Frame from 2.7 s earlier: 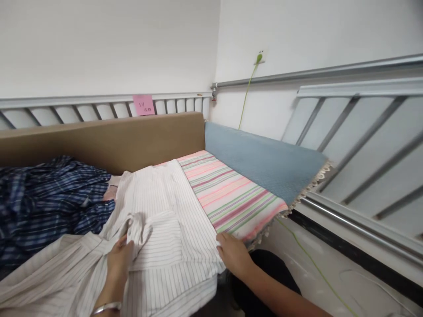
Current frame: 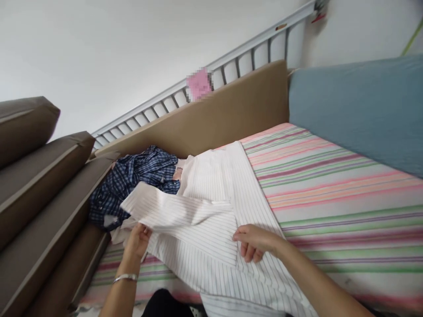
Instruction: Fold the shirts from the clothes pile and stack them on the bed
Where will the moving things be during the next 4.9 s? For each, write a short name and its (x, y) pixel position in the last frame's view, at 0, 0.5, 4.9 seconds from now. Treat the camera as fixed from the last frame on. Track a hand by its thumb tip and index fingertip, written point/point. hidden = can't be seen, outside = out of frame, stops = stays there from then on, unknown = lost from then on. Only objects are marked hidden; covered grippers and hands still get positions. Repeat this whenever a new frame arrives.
right hand: (233, 237)/(235, 242) (233, 238)/(235, 243) (272, 263)/(273, 260)

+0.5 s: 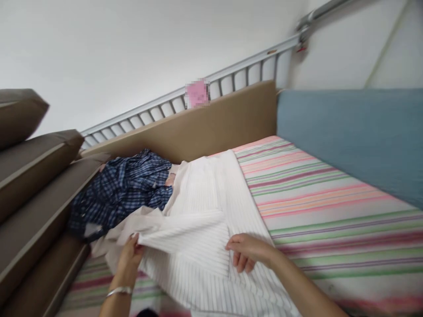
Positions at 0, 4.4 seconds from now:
right hand: (228, 246)/(229, 251) (265, 271)/(266, 268)

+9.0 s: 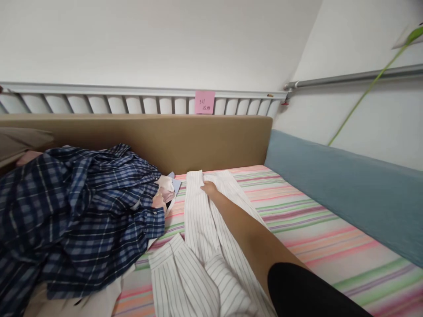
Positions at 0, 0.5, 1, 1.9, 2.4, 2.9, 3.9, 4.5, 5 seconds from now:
white pinstriped shirt: (215, 255) (220, 257) (233, 286) outside (263, 313) (257, 306) (252, 288) (220, 241) (218, 241)
right hand: (199, 182)/(200, 180) (206, 184)/(200, 176) (195, 232)/(190, 225) (316, 232)/(305, 226) (331, 269)/(313, 238) (327, 223)/(318, 228) (283, 162)/(288, 168) (198, 185)/(200, 184) (195, 185)/(197, 185)

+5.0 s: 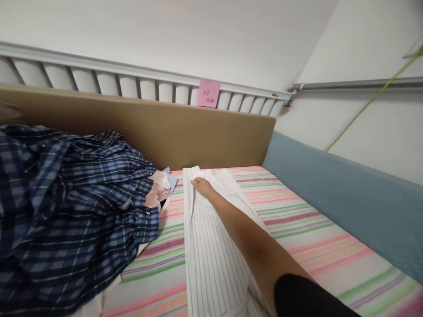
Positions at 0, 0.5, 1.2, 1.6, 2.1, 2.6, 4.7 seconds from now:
white pinstriped shirt: (215, 247) (231, 274) outside outside outside outside (222, 236)
right hand: (193, 184)/(195, 184) outside outside outside outside outside (223, 170)/(225, 169)

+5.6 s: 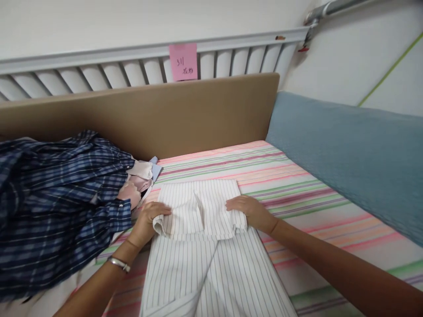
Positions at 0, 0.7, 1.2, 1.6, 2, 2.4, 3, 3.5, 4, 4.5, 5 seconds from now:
white pinstriped shirt: (205, 260) (210, 274) (210, 271) (213, 277) (210, 274) (208, 276) (210, 280) (210, 280) (210, 280) (207, 284) (207, 314)
left hand: (167, 218)/(172, 214) (191, 235)/(197, 224) (191, 229)/(196, 225) (198, 235)/(204, 231) (186, 241)/(191, 233) (154, 227)/(157, 221) (188, 227)/(184, 209) (177, 244)/(174, 224) outside outside outside
right hand: (234, 210)/(226, 212) (211, 237)/(206, 229) (208, 232)/(207, 236) (220, 208)/(217, 209) (221, 231)/(220, 239) (247, 225)/(245, 212) (210, 232)/(208, 212) (217, 246)/(213, 225) outside outside outside

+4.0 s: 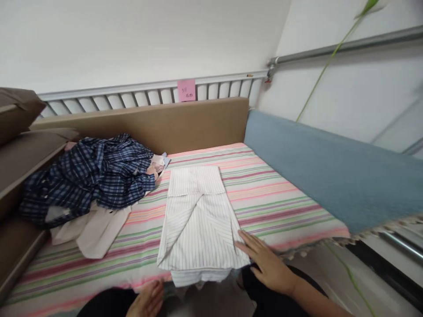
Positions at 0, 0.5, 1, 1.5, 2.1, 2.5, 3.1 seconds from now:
white pinstriped shirt: (200, 225) (199, 222) (198, 226) (199, 251) (203, 211) (205, 209) (202, 206)
left hand: (151, 284)/(156, 281) (172, 257)/(179, 262) (171, 265)/(171, 264) (160, 302)/(162, 299) (175, 189)/(179, 190) (178, 187)/(181, 188) (187, 208)/(186, 200)
right hand: (259, 263)/(237, 242) (252, 255)/(227, 242) (254, 265)/(230, 252) (263, 306)/(239, 297) (221, 187)/(219, 190) (220, 186)/(221, 190) (219, 192)/(219, 184)

